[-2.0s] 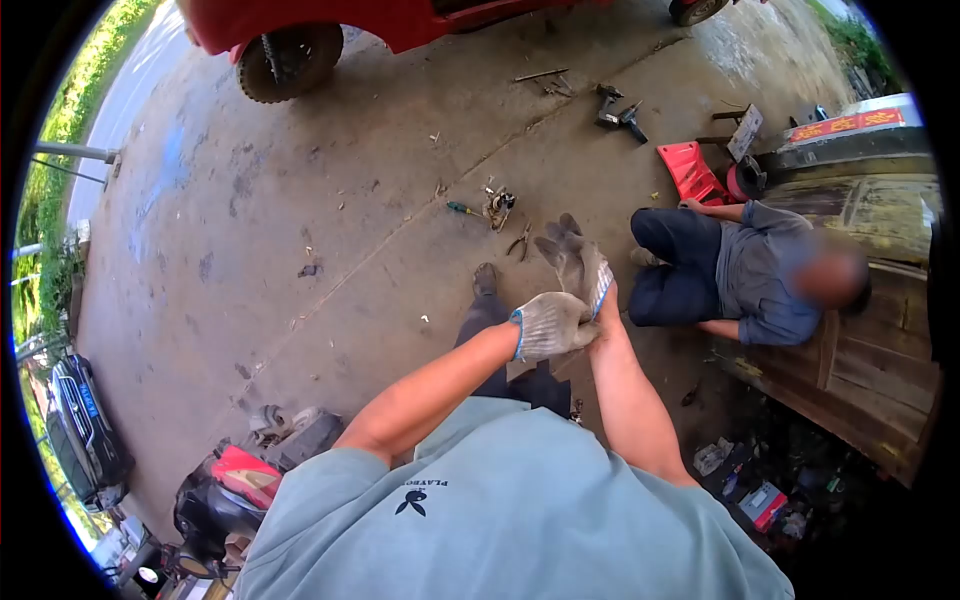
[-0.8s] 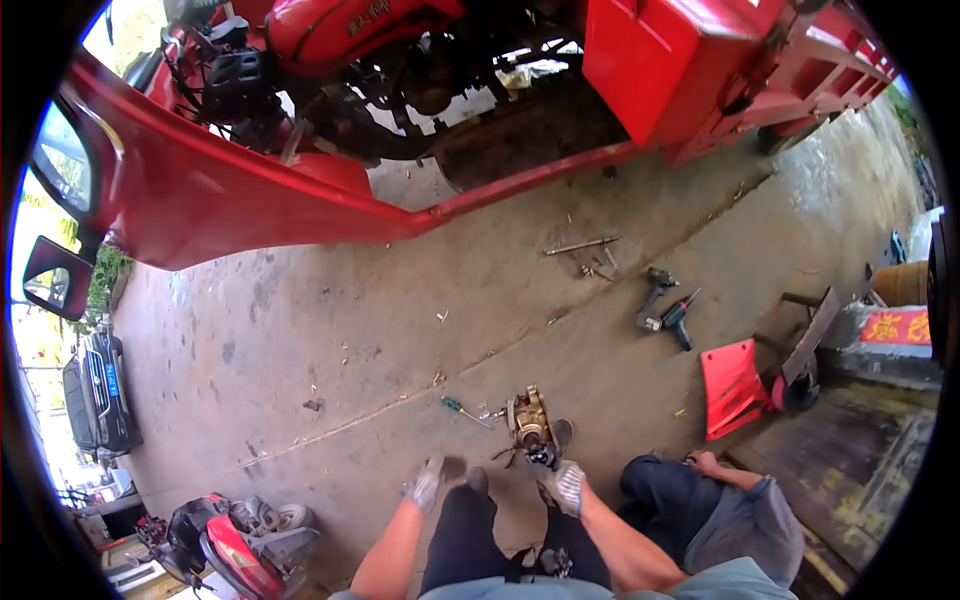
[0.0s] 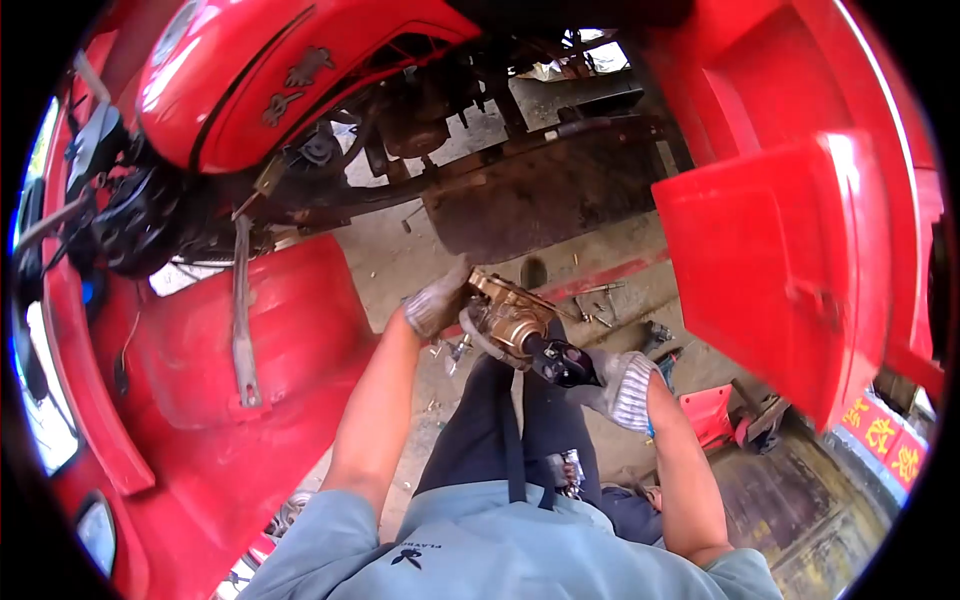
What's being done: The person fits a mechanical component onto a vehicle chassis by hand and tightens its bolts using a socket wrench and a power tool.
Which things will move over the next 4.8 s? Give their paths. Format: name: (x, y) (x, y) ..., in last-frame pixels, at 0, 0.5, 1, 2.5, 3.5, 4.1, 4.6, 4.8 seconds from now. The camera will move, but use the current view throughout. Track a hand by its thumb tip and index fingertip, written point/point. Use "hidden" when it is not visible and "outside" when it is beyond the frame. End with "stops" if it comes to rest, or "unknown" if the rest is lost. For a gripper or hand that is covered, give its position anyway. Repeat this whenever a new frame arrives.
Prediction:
bronze gearbox with black universal joint: (518, 327) (488, 289) (483, 288) (441, 251) (473, 156) (474, 161) (487, 174) (489, 179)
left hand: (474, 270)/(490, 280) (451, 227)/(464, 261) (455, 212)/(472, 245) (415, 189)/(441, 190) (454, 133)/(480, 136) (460, 143)/(478, 149) (501, 143)/(494, 134) (518, 139)/(512, 118)
right hand: (571, 402)/(577, 375) (538, 290)/(544, 270) (526, 257)/(527, 246) (591, 153)/(570, 143) (536, 108)/(520, 102) (535, 116)/(521, 116) (513, 149)/(525, 137) (511, 139)/(525, 127)

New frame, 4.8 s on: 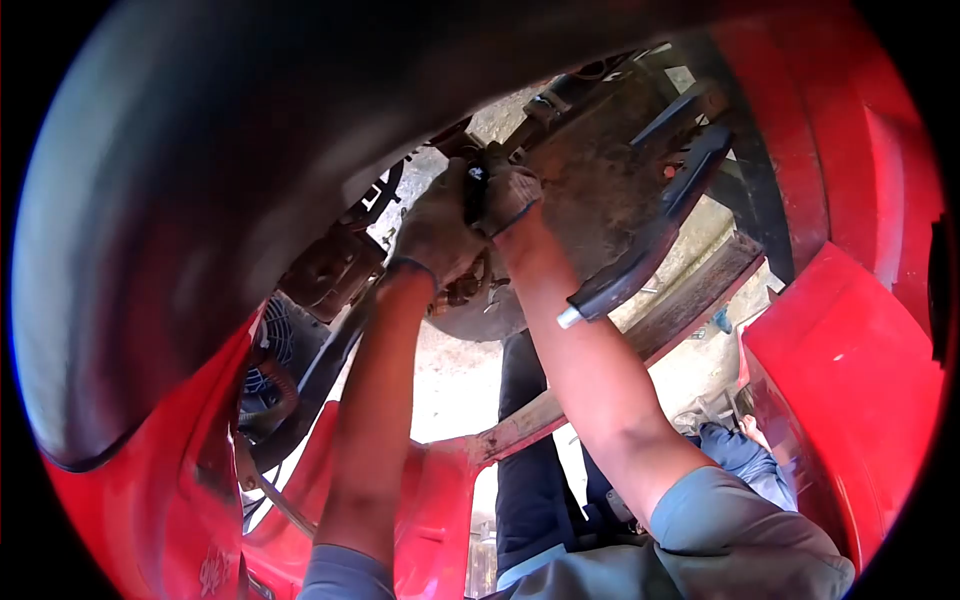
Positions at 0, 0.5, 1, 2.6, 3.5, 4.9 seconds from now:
bronze gearbox with black universal joint: (468, 273) (475, 270) (460, 259) (459, 275) (497, 274) (439, 252)
dark metal drive shaft: (558, 97) (558, 97) hidden (541, 128) (559, 123) (463, 153)
left hand: (485, 213)/(459, 174) (493, 206)/(459, 184) (494, 217)/(477, 191) (510, 200)/(481, 189) (538, 172)/(504, 184) (429, 306)/(464, 280)
right hand: (470, 181)/(481, 146) (483, 177)/(491, 157) (558, 185)/(561, 160) (552, 105)/(553, 100) (555, 106)/(547, 103) (488, 130)/(486, 150)

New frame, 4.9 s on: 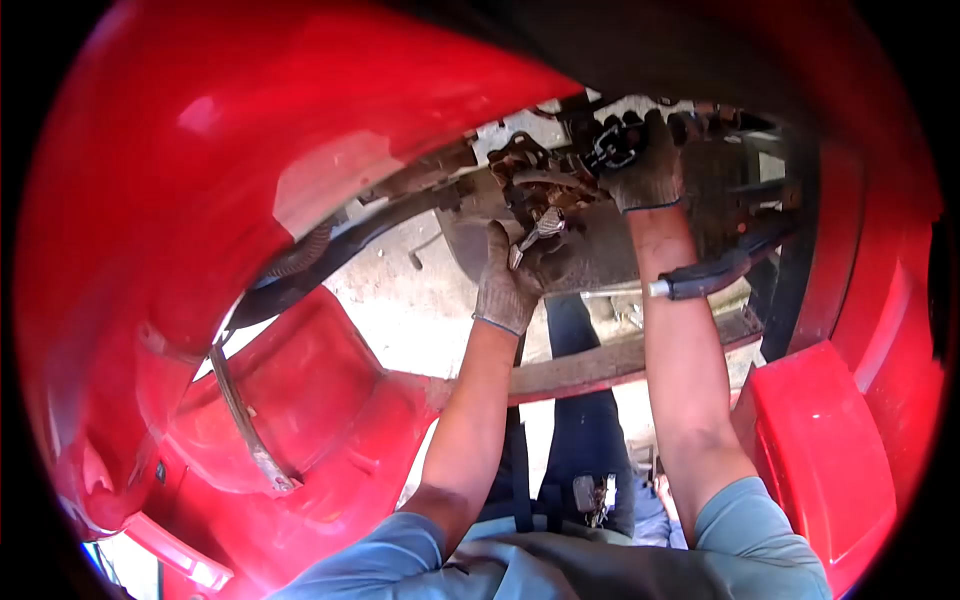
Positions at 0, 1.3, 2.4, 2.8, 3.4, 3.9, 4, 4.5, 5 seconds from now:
bronze gearbox with black universal joint: (543, 183) (541, 180) (516, 194) (530, 175) (526, 168) (520, 136) (522, 132) (525, 144) (525, 144)
dark metal drive shaft: (720, 123) hidden hidden hidden hidden (706, 102) stops
left hand: (501, 227)/(543, 220) (518, 220)/(518, 185) (507, 201)/(507, 173) (515, 199)/(515, 179) (495, 174)/(500, 158) (472, 170)/(484, 150) (470, 174)/(483, 155) (554, 357)/(549, 361) (574, 391)/(565, 385)
right hand: (643, 113)/(637, 126) (633, 98)/(619, 90) (648, 97)/(625, 89) (593, 108)/(600, 90) (628, 78)/(617, 71) (626, 89)/(607, 83) (635, 109)/(610, 99) (652, 353)/(650, 349) (638, 369)/(638, 368)

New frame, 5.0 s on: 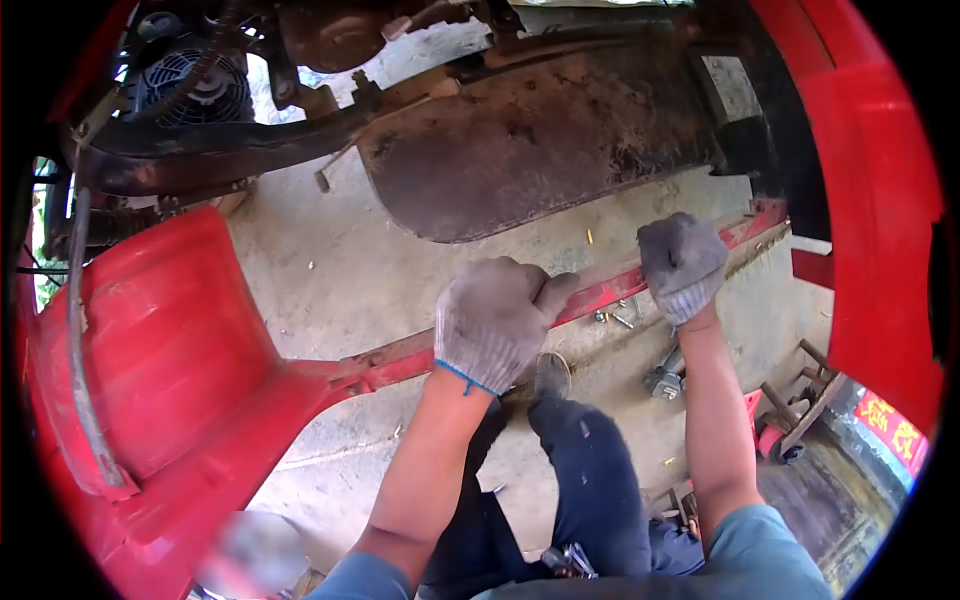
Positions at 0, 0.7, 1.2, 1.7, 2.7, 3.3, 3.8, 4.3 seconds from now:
left hand: (557, 287)/(539, 292) (468, 330)/(456, 299) (393, 312)/(385, 287) (358, 310)/(367, 282) (452, 338)/(447, 343) (443, 328)/(418, 351) stops
right hand: (652, 233)/(651, 235) (682, 249)/(677, 238) (698, 315)/(689, 308) (637, 322)/(638, 318) (599, 321)/(603, 317) (587, 134)/(586, 111) (547, 83)/(542, 77) outside

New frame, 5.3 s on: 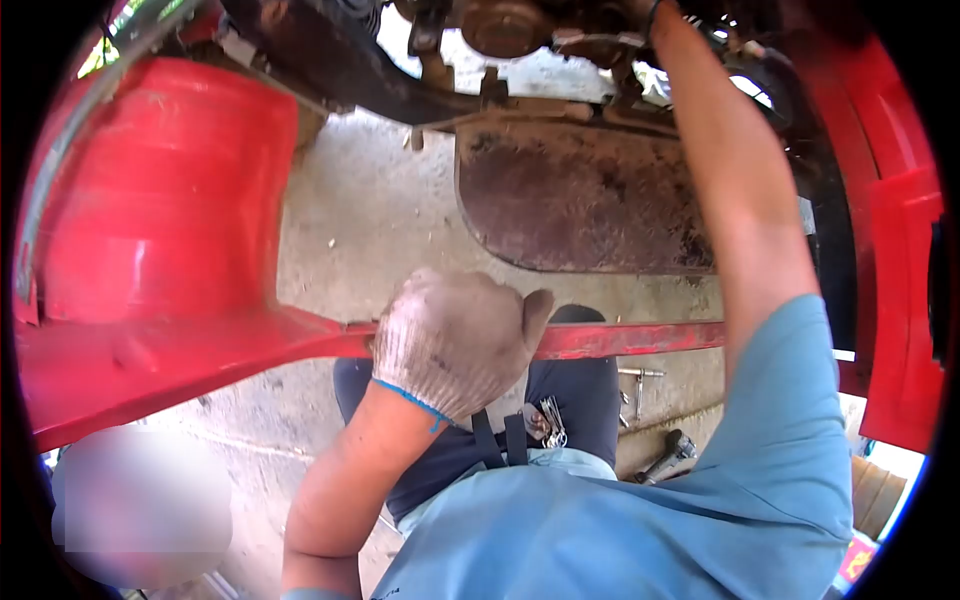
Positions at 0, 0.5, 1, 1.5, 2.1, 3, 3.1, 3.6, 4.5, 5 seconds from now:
left hand: (541, 299)/(489, 333) (526, 310)/(492, 329) (534, 309)/(493, 325) (539, 312)/(487, 341) (541, 306)/(487, 339) (543, 323)/(485, 335) (546, 326)/(484, 338) (469, 254)/(510, 232) (428, 252)/(474, 228) (466, 280)/(458, 238)
right hand: (618, 9)/outside (618, 8)/outside (621, 4)/outside (633, 21)/(617, 3) (624, 15)/(615, 1) (686, 21)/(680, 19) (748, 88)/(737, 85) (709, 503)/(710, 494) (615, 457)/(617, 451) (615, 401)/(625, 396)

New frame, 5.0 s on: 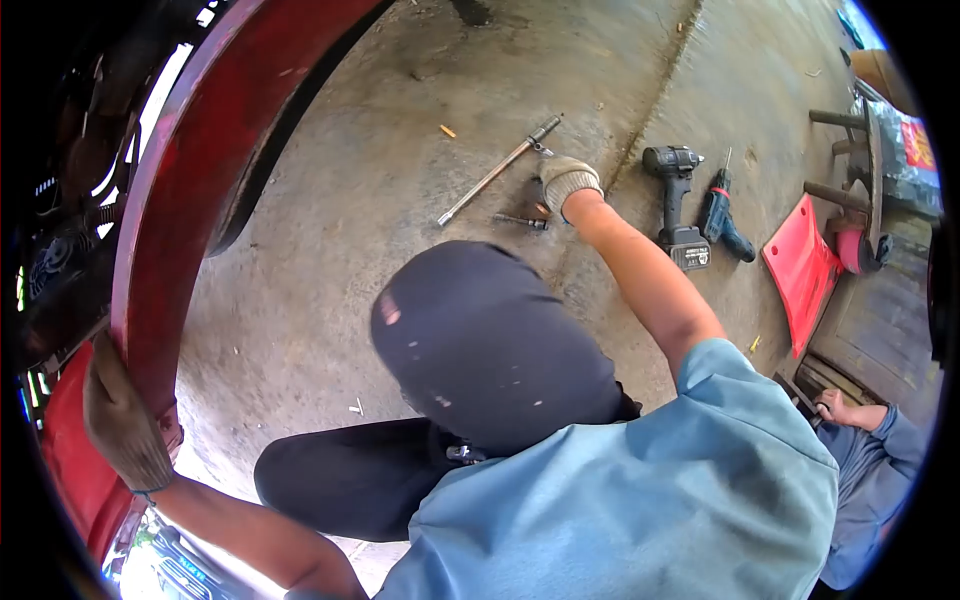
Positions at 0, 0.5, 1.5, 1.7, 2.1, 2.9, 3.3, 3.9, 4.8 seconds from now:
long steel bolt: hidden hidden hidden hidden hidden (257, 260) (108, 60) hidden hidden
left hand: (105, 356)/(99, 333) (309, 262)/(314, 234) (377, 202)/(387, 195) (372, 210)/(387, 202) (295, 248)/(313, 219) (175, 279)/(179, 234) (55, 345)/(34, 296) (162, 339)/(135, 274) (123, 326)/(120, 264)
right hand: (544, 195)/(550, 179) (529, 171)/(531, 164) (480, 171)/(506, 174) (498, 166)/(517, 172) (482, 144)/(497, 155) (214, 273)/(171, 224) unknown

